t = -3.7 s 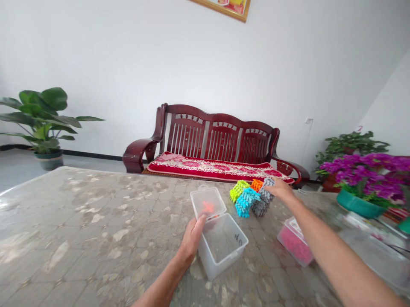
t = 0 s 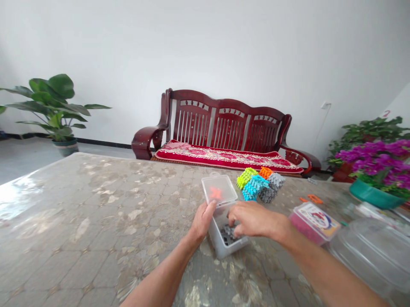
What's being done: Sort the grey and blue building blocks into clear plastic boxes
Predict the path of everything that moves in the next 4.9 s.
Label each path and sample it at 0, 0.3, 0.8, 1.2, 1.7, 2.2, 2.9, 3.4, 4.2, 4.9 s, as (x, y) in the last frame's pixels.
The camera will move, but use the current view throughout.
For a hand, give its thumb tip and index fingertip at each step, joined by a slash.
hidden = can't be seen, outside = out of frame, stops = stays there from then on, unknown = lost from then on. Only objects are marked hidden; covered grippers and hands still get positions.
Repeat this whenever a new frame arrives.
stack of grey building blocks: (276, 181) (276, 181) (276, 181) (276, 181) (276, 181) (276, 181) (279, 172) (246, 205) (224, 225) (227, 224)
right hand: (237, 233)/(231, 227) (239, 231)/(233, 232) (239, 232)/(231, 226) (235, 227)/(227, 225) (253, 180)/(249, 180) (269, 176)/(278, 167) (273, 174)/(278, 168) (243, 222)/(231, 197) (223, 242)/(207, 219) (227, 243)/(214, 216)

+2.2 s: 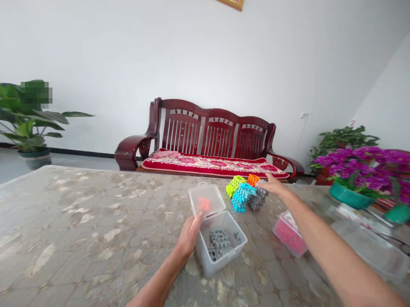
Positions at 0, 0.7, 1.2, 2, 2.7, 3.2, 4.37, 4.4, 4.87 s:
stack of grey building blocks: (263, 185) (264, 179) (230, 217) (210, 239) (214, 238) (215, 236) (214, 242) stops
left hand: (204, 212)/(213, 216) (203, 212)/(212, 216) (203, 212)/(213, 213) (202, 213)/(209, 221) (202, 212)/(209, 220) (203, 212)/(209, 221) (203, 212)/(210, 221) (203, 212)/(210, 222) (203, 212)/(206, 226)
right hand: (256, 184)/(264, 174) (260, 182)/(264, 175) (229, 234)/(217, 208) (210, 258)/(193, 234) (214, 258)/(201, 230) (214, 262)/(204, 229) (226, 237)/(212, 230) (225, 237)/(212, 231) (222, 234)/(214, 239)

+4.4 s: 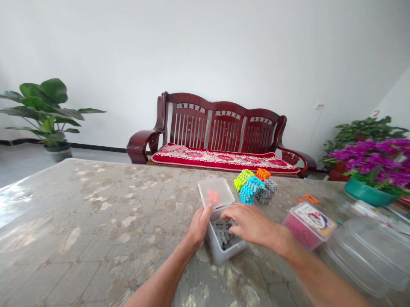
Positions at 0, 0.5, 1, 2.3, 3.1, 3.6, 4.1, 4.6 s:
stack of grey building blocks: (270, 186) (270, 186) hidden hidden (244, 193) (232, 220) (233, 231) (233, 231)
left hand: (212, 204)/(219, 214) (212, 204)/(215, 217) (213, 203)/(222, 209) stops
right hand: (234, 228)/(221, 222) (231, 226)/(223, 230) (252, 189)/(248, 188) unknown

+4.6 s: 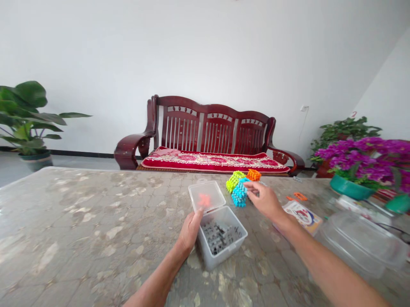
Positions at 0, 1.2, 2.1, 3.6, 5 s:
stack of grey building blocks: hidden (254, 179) (226, 223) (220, 235) (218, 235)
right hand: (250, 193)/(244, 186) (251, 184)/(254, 171) (230, 237)/(216, 211) (225, 226)/(218, 228) unknown

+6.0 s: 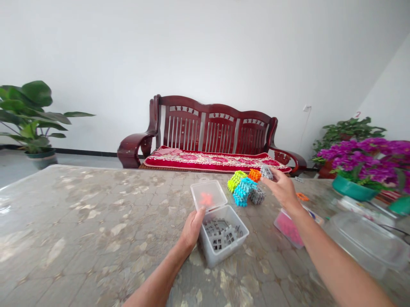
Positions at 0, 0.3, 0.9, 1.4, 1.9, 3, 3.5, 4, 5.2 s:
stack of grey building blocks: (266, 173) (237, 205) (224, 216) (224, 219) (217, 225) (219, 230) stops
stack of grey building blocks: (259, 192) (259, 192) (259, 192) (259, 192) (259, 192) (259, 192) (259, 192) (259, 191) (266, 200)
right hand: (261, 178)/(264, 168) (237, 217)/(234, 195) (230, 230)/(223, 206) (228, 234)/(223, 210) (221, 234)/(217, 211) (223, 221)/(220, 223) (258, 184)/(255, 179) (252, 191)/(260, 186) unknown

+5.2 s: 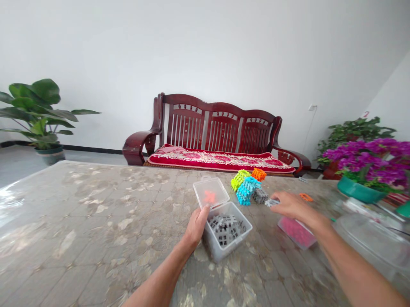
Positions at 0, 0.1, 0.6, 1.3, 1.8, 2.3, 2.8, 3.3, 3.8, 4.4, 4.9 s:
stack of grey building blocks: (271, 199) (272, 201) (220, 217) (223, 221) (222, 225) (221, 227) (225, 226) stops
stack of grey building blocks: (259, 195) (259, 195) (259, 195) (259, 195) (259, 195) (259, 195) (259, 195) (259, 195) (266, 189) (274, 180) (237, 218)

